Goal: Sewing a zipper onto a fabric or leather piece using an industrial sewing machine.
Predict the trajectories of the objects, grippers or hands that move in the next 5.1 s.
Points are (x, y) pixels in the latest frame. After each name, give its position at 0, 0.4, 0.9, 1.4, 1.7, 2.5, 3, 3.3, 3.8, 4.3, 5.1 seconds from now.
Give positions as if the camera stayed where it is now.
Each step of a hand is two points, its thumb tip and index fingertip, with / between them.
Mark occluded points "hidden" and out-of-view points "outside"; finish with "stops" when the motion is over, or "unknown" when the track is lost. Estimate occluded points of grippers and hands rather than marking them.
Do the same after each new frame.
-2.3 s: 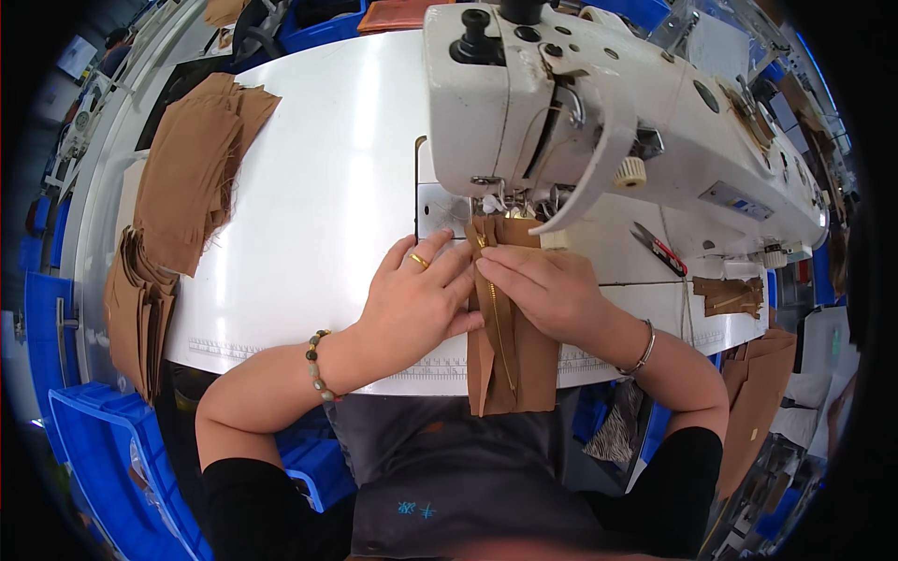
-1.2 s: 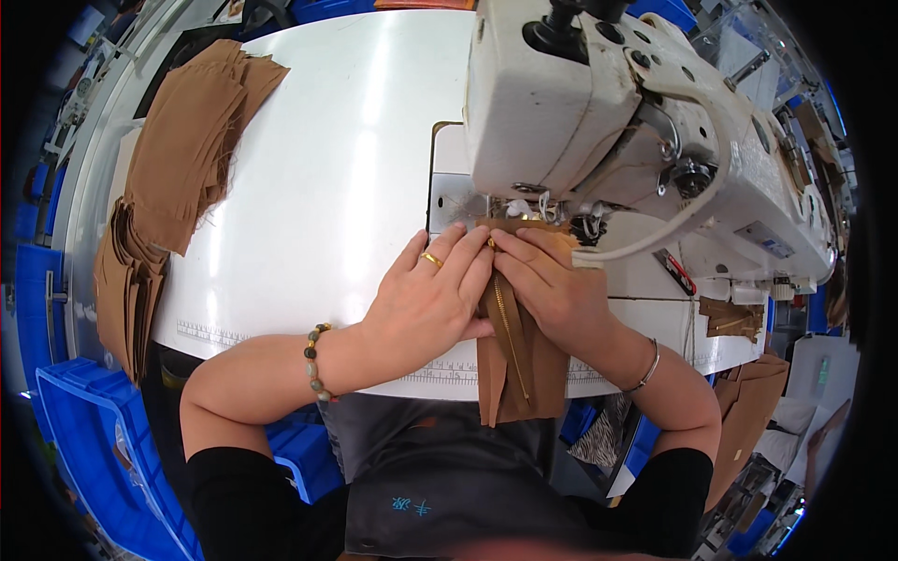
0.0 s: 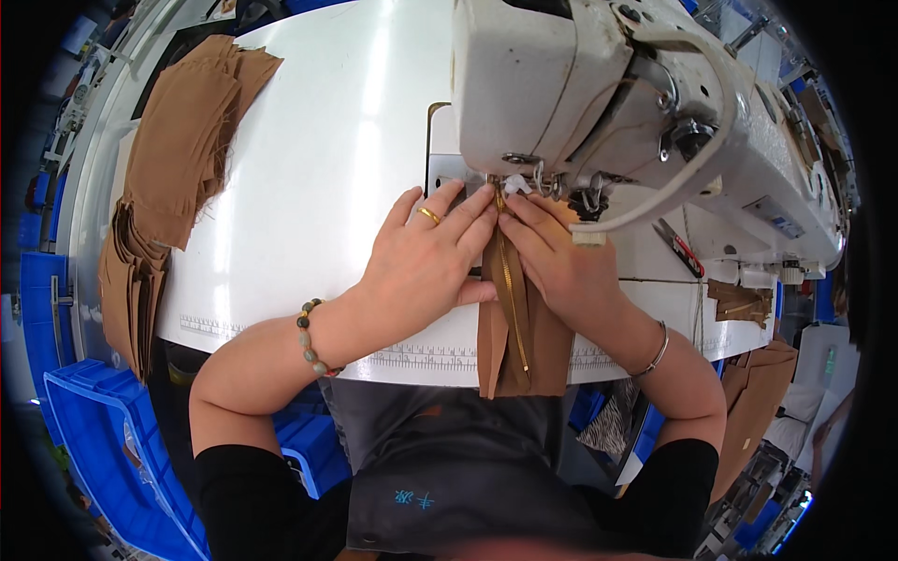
brown zipper with gold teeth: (511, 289) (510, 284) (512, 284) (505, 251) (484, 262) (495, 275) (497, 270) (500, 271) (502, 286) stops
folded brown fabric strip: (539, 311) (539, 307) (537, 308) (535, 282) (528, 284) (530, 283) (530, 309) (527, 290) (533, 290) (532, 297) (527, 274)
brown panel with zipper slot: hidden hidden hidden hidden hidden hidden hidden hidden (105, 314) (103, 293) (104, 295)
left hand: (481, 288)/(485, 211) (481, 283)/(486, 208) (474, 285)/(498, 221) (473, 291)/(502, 264) (458, 301)/(479, 279) (480, 352)/(495, 321) (491, 373)/(496, 328) (470, 384)/(497, 347) (188, 281)/(168, 262) (134, 279)/(126, 275) (115, 282)/(122, 289)
right hand: (525, 253)/(507, 219) (524, 246)/(507, 213) (525, 267)/(518, 235) (508, 363)/(495, 343) (502, 375)/(496, 356) (493, 390)/(490, 381) (486, 287)/(486, 226) (491, 318)/(491, 228) (503, 337)/(496, 221) (498, 299)/(498, 219) (497, 299)/(498, 220)

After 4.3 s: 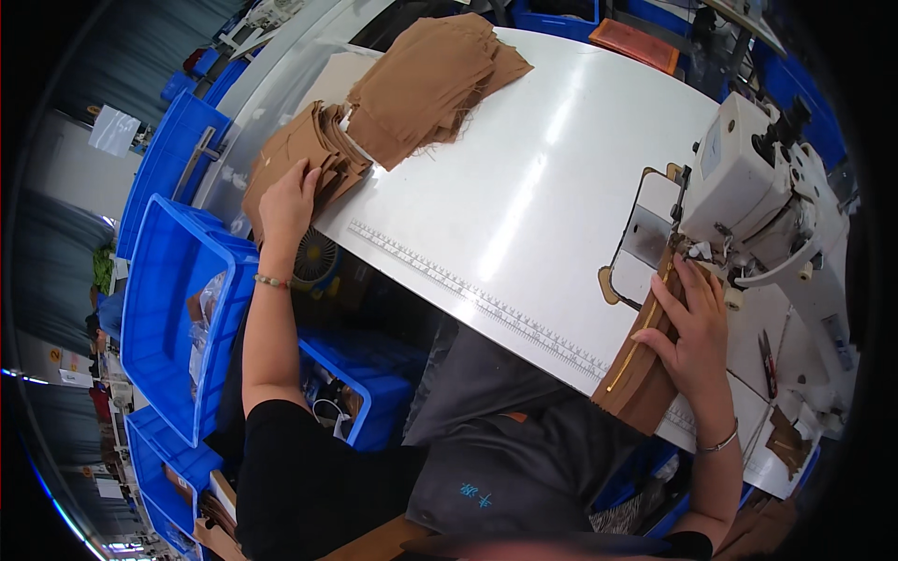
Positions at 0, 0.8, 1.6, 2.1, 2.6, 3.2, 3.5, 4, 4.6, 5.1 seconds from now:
brown zipper with gold teeth: (638, 328) (639, 326) (640, 322) (640, 321) (611, 371) (628, 352) (627, 355) (634, 329) (641, 319) (640, 321)
folded brown fabric strip: (657, 351) (660, 332) (657, 337) (659, 335) (655, 417) (652, 423) (653, 422) (658, 409) hidden hidden
brown panel with zipper slot: (281, 161) (274, 164) (518, 263) (516, 292) (623, 345) (616, 333) (615, 330) (612, 314) (618, 305) (619, 298)
left hand: (314, 169)/(304, 162) (287, 162)/(289, 172) (497, 337)/(491, 328) (521, 185)/(501, 176) (659, 332)/(691, 290) (625, 314)/(652, 268) (632, 305)/(656, 268) (643, 277)/(659, 243) (639, 264)/(652, 228) (633, 289)/(655, 252)
right hand: (632, 340)/(659, 277) (629, 341)/(657, 279) (619, 351)/(654, 282) (625, 341)/(653, 281) (621, 355)/(648, 283) (634, 342)/(651, 293) (632, 345)/(648, 305) (636, 344)/(651, 298) (634, 346)/(652, 289) (638, 345)/(650, 298)

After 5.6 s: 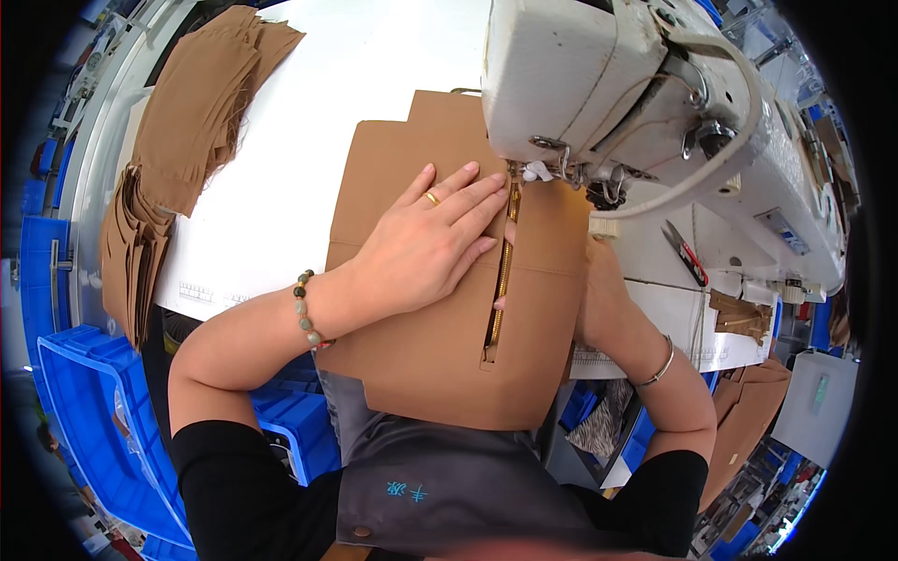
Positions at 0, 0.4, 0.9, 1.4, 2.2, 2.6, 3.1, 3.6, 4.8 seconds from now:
brown zipper with gold teeth: (505, 266) (505, 267) (503, 269) (509, 262) (512, 260) (518, 261) (517, 260) (510, 260) (507, 303)
folded brown fabric strip: hidden hidden hidden (585, 295) (585, 295) (585, 295) (585, 295) (585, 295) (559, 282)
left hand: (483, 241)/(503, 190) (482, 243)/(502, 192) (478, 237)/(502, 189) (484, 235)/(499, 197) (495, 246)/(502, 198) (498, 247)/(508, 194) (497, 248)/(507, 195) (496, 252)/(500, 198) (398, 301)/(410, 288)
right hand: (517, 288)/(510, 237) (518, 291)/(508, 235) (518, 291)/(506, 233) (589, 217)/(595, 204) (586, 278)/(604, 229) (829, 278)/(825, 272) (839, 280)/(833, 271) (822, 291)/(822, 279) (492, 363)/(497, 344)

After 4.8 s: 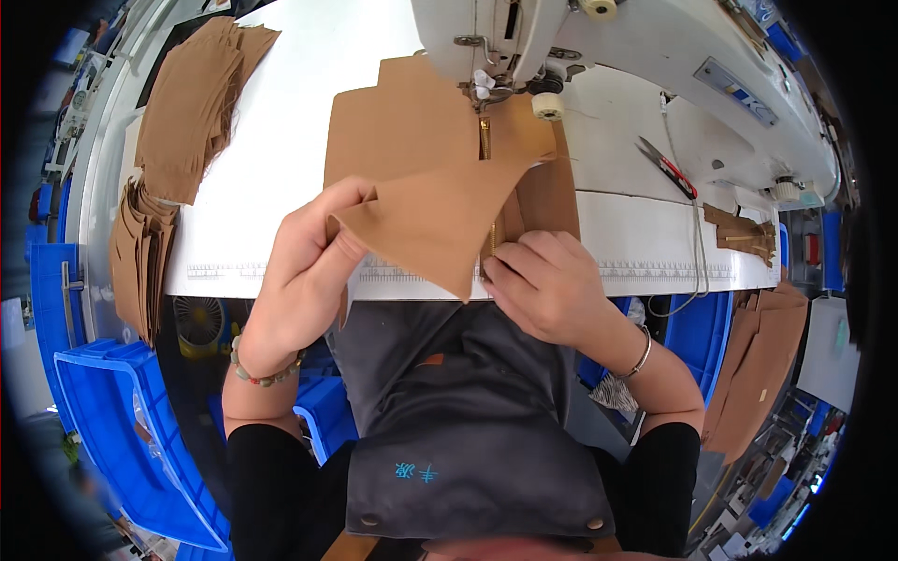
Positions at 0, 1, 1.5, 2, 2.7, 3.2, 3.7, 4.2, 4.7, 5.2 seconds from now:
brown zipper with gold teeth: (494, 231) (488, 178) (490, 197) (489, 201) (488, 192) (488, 191) (487, 196) stops
folded brown fabric strip: (540, 203) (558, 207) (566, 208) (566, 212) (559, 191) (560, 198) (561, 262) (562, 266) (565, 262) (564, 229)
brown panel with zipper slot: (438, 175) (434, 188) (440, 203) (440, 203) (439, 203) (440, 195) stops
left hand: (378, 219)/(393, 216) (382, 257)/(427, 223) (445, 337)/(483, 287) (436, 332)/(471, 292) (474, 354)/(472, 298) (477, 235)/(475, 148) (481, 245)/(464, 138) (478, 250)/(468, 146) (481, 245)/(475, 143) (483, 240)/(476, 135)
right hand: (490, 296)/(490, 272) (491, 304)/(491, 287) (501, 332)/(491, 301) (516, 333)/(497, 305) (502, 312)/(502, 272) (488, 318)/(490, 279) (493, 223)/(493, 144) (496, 222)/(493, 145) (501, 223)/(496, 144) (544, 136)/(553, 117)

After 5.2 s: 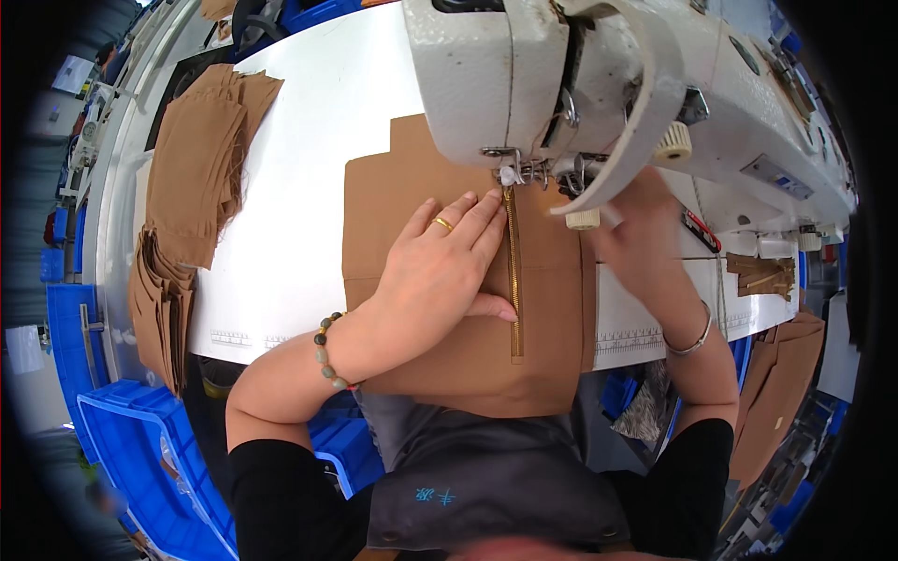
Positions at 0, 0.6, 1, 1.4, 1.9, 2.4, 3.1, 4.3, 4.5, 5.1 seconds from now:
brown zipper with gold teeth: (515, 271) (514, 272) (513, 275) (514, 274) (513, 272) (512, 259) (511, 254) (509, 209) (510, 206) (507, 202)
folded brown fabric strip: (588, 302) (588, 293) (587, 309) (587, 329) (588, 328) (586, 317) (585, 316) hidden hidden hidden
brown panel with zipper slot: (464, 269) (463, 271) (462, 272) (462, 272) (462, 269) (461, 257) (461, 255) (460, 205) stops
left hand: (507, 313)/(498, 204) (507, 313)/(497, 212) (505, 316)/(503, 222) (508, 321)/(493, 211) (506, 310)/(500, 209) (506, 302)/(497, 199) (503, 297)/(495, 196) (503, 290)/(499, 198) (500, 278)/(499, 188) (499, 303)/(499, 238)
right hand: (569, 204)/(578, 182) (571, 199)/(558, 184) (528, 218)/(512, 200) (521, 272)/(516, 210) (519, 267)/(513, 203) (519, 257)/(508, 191) (519, 250)/(510, 186) (524, 305)/(522, 222) (523, 295)/(522, 219) (521, 310)/(518, 253)

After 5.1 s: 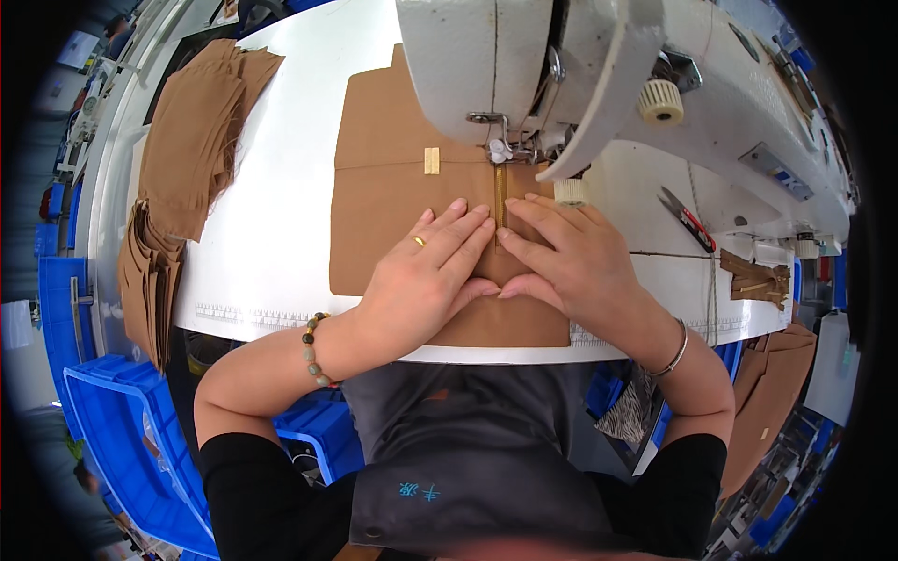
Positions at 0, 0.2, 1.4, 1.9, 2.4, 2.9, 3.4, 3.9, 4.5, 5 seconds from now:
brown zipper with gold teeth: (500, 185) (500, 183) (501, 180) (502, 212) (501, 181) (501, 181) (502, 184) (502, 183) stops
brown panel with zipper slot: (452, 180) (451, 179) (440, 137) (439, 135) (442, 137) (444, 138) (444, 139) (443, 142) (444, 141) (447, 125)
left hand: (486, 287)/(489, 221) (486, 291)/(491, 227) (483, 216)/(471, 207) (476, 191)/(458, 214) (462, 220)/(473, 198) (459, 231)/(481, 205) (457, 257)/(493, 212) (473, 252)/(485, 215) (503, 298)/(488, 211) (494, 252)/(489, 189)
right hand: (508, 296)/(508, 238) (509, 296)/(509, 236) (506, 321)/(531, 316) (526, 245)/(514, 224) (524, 232)/(513, 212) (514, 239)/(503, 223) (511, 255)/(496, 239) (514, 302)/(503, 297) (517, 260)/(515, 217) (522, 234)/(516, 196)

